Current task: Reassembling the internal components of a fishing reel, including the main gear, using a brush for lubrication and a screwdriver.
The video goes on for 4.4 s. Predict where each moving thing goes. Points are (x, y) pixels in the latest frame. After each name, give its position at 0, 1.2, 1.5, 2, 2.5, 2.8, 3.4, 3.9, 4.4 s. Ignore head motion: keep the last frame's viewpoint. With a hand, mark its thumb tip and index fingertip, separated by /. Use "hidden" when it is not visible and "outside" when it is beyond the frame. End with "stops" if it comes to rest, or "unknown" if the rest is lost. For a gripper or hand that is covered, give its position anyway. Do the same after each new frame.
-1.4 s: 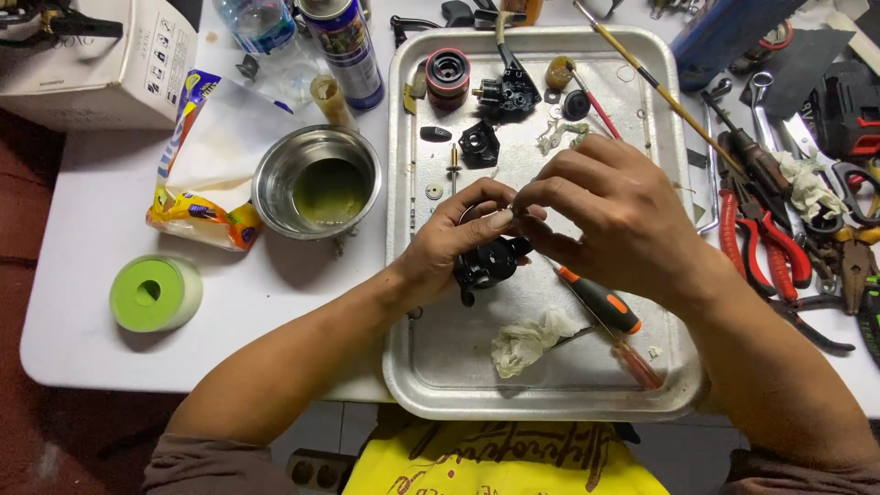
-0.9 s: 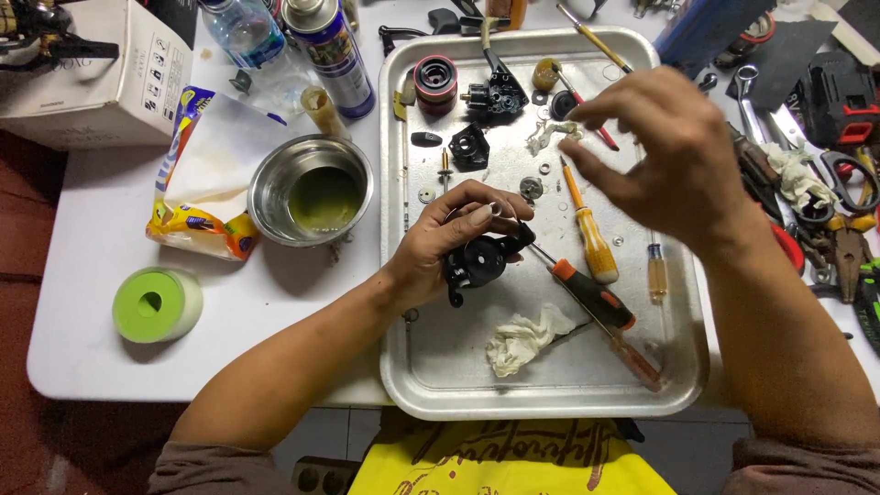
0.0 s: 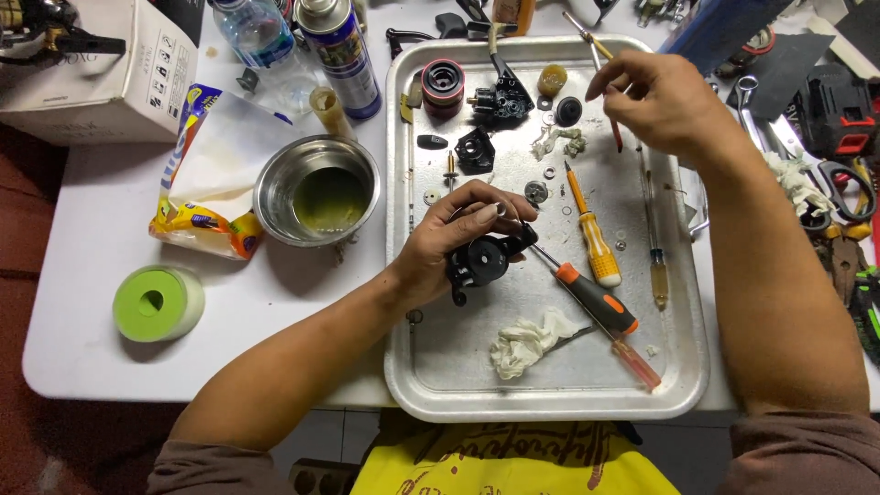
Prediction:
pink-handled small brush: (606, 103) (600, 39) (599, 47) (660, 80) (600, 217) (584, 229) (592, 233) (581, 244) (584, 244)
right hand: (606, 101)/(590, 100) (579, 35)/(597, 46) (588, 48)/(586, 45) (635, 75)/(642, 77) (585, 218)/(581, 211) (561, 228)/(563, 225) (578, 235)/(574, 230) (559, 256)/(563, 235) (564, 247)/(560, 233)

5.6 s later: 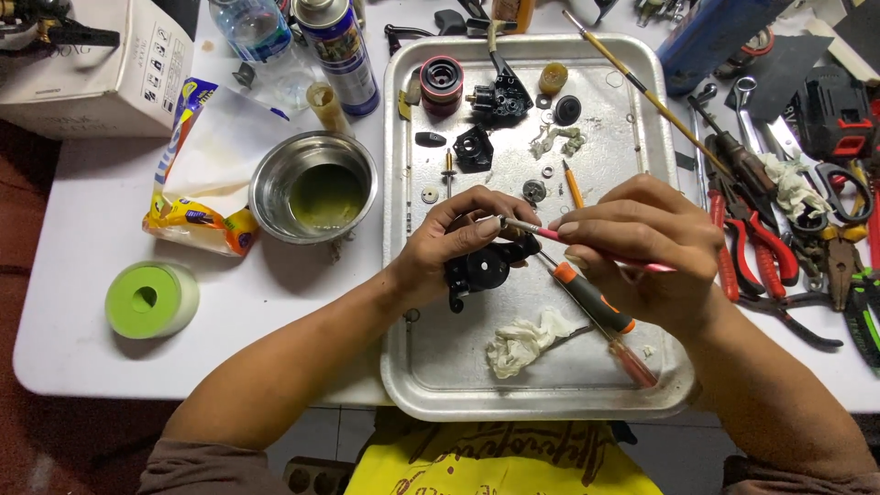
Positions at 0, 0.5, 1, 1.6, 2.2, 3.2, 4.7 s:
black reel rotor with bail wire: (483, 267) (485, 269) (484, 274) (481, 233) (490, 230) (491, 231) (472, 231)
pink-handled small brush: (584, 245) (642, 223) (540, 209) (547, 212) (545, 208) (543, 208) (595, 128)
small silver line roller: (500, 221) (505, 229) (510, 238) (516, 248) (509, 238) hidden hidden
left hand: (494, 226)/(511, 222) (499, 238)/(515, 229) (517, 256)/(523, 245) (453, 211)/(465, 188) (475, 220)/(465, 186) (477, 224)/(464, 189) (421, 165)/(464, 177)
right hand: (566, 250)/(568, 233) (649, 242)/(623, 222) (522, 260)/(522, 234) (510, 256)/(521, 233) (511, 245)/(515, 221) (510, 247)/(522, 226) (603, 207)/(565, 143)

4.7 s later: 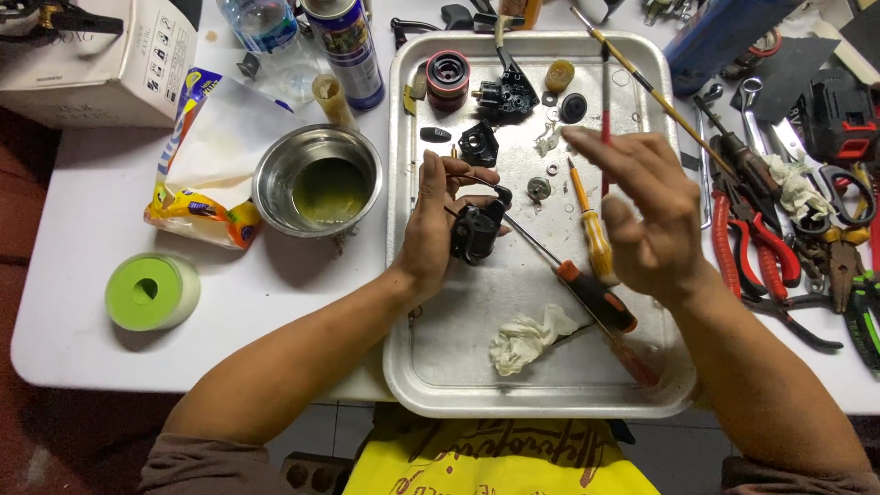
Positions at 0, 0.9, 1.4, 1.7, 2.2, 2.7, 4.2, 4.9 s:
black reel rotor with bail wire: (477, 227) (474, 233) (486, 236) (486, 237) (476, 229) (477, 222) (486, 241) (491, 251)
pink-handled small brush: (605, 124) (601, 92) (596, 100) (606, 111) stops
large crumpled white tissue: (528, 340) (528, 340) (528, 340) (528, 340) (528, 340) (497, 355) (503, 369) (503, 369)
small silver line roller: hidden hidden hidden hidden (464, 198) (461, 192) (482, 219) (475, 238)
left hand: (428, 159)/(470, 172) (433, 159)/(480, 184) (440, 161)/(476, 177) (436, 169)/(469, 182) (421, 160)/(459, 176) (413, 154)/(457, 170) (451, 175)/(490, 185) (446, 187)/(500, 181)
right hand: (612, 203)/(573, 139) (626, 109)/(627, 111) (617, 128)/(616, 112) (594, 122)/(605, 93) (541, 336)/(557, 294) (506, 352)/(513, 355) (627, 248)/(626, 237) (600, 217)/(611, 205)

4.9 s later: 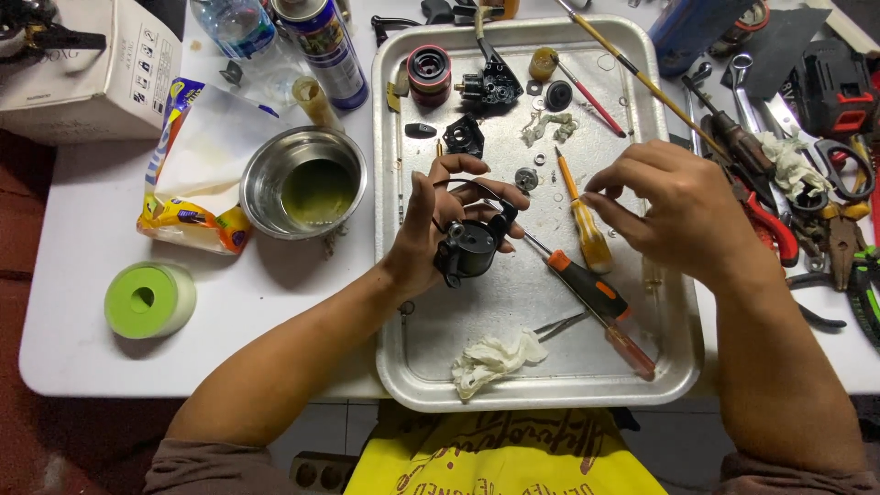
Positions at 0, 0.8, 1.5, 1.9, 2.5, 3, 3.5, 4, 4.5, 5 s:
black reel rotor with bail wire: (472, 243) (481, 205) (496, 235) (491, 241) (490, 225) (495, 222) (494, 219) (494, 218) (505, 220) (506, 222)
pink-handled small brush: (590, 99) (590, 99) (590, 99) (584, 76) (614, 15) (586, 41) (589, 46) (662, 134) (609, 220) (609, 233)
left hand: (419, 182)/(479, 173) (473, 232)/(452, 128) (474, 264)/(500, 152) (494, 293)/(497, 185) (478, 267)/(473, 173) (487, 271)/(473, 178) (485, 269)/(473, 173) (493, 277)/(467, 178) (504, 289)/(481, 183) (507, 293)/(481, 188)
right hand: (585, 205)/(596, 192) (487, 242)/(498, 231) (583, 107)/(600, 72) (589, 87)/(597, 78) (596, 26)/(595, 17) (570, 54)/(570, 43) (578, 56)/(570, 47) (648, 156)/(642, 139) (588, 237)/(580, 221) (577, 246)/(578, 240)

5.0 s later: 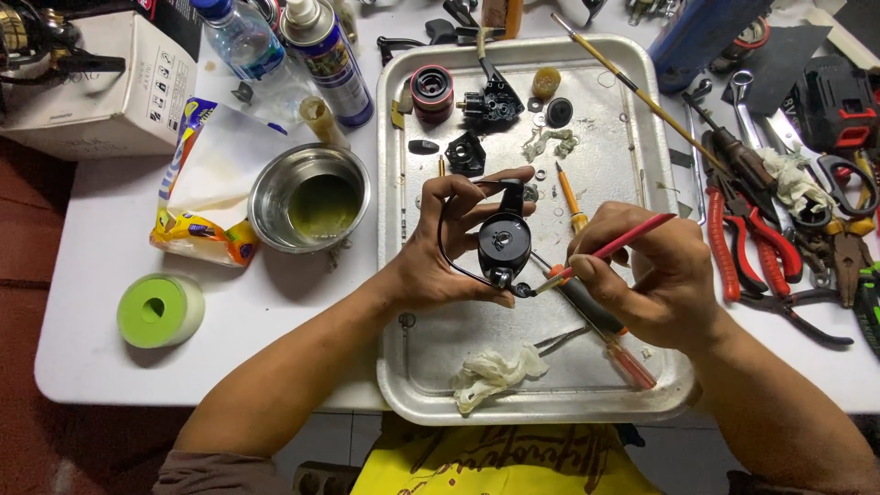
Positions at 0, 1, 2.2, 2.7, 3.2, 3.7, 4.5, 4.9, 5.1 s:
black reel rotor with bail wire: (503, 241) (508, 252) (510, 256) (509, 253) (512, 257) (514, 260) (483, 213) (474, 208) (473, 208)
pink-handled small brush: (604, 252) (596, 264) (588, 239) (593, 240) (592, 248) (600, 268) (701, 141) (613, 114) (593, 102)
left hand: (505, 310)/(478, 207) (509, 319)/(490, 216) (510, 324)/(496, 226) (507, 323)/(489, 217) (511, 329)/(495, 226) (513, 323)/(503, 226) (482, 256)/(451, 172) (475, 251)/(446, 168) (475, 251)/(443, 171)
right hand: (573, 264)/(574, 258) (570, 274)/(559, 270) (569, 255)/(565, 256) (579, 252)/(560, 260) (582, 262)/(559, 267) (591, 295)/(559, 289) (678, 129)/(675, 107) (627, 122)/(609, 93) (591, 117)/(592, 101)

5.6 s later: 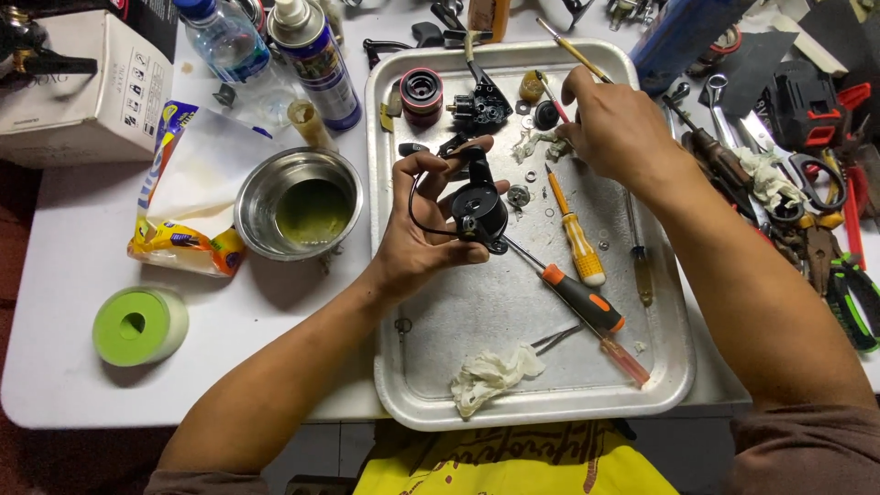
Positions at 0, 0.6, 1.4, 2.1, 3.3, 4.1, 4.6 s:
black reel rotor with bail wire: (477, 212) (486, 217) (492, 221) (503, 242) (503, 244) (484, 230) (490, 249)
pink-handled small brush: (558, 106) (574, 122) (574, 122) (574, 122) (574, 122) (561, 111) (567, 76)
small silver washer: hidden (607, 243) (605, 246) (534, 277) (523, 287) (493, 273) (489, 293)
left hand: (477, 256)/(444, 173) (488, 267)/(456, 177) (496, 274)/(461, 185) (509, 307)/(481, 205) (512, 308)/(480, 207) (469, 282)/(459, 182) (465, 296)/(472, 201)
right hand: (561, 130)/(573, 98) (612, 246)/(612, 231) (608, 248)/(610, 238) (547, 285)/(539, 269) (533, 286)/(533, 275) (558, 131)/(573, 109) (575, 106)/(558, 101)

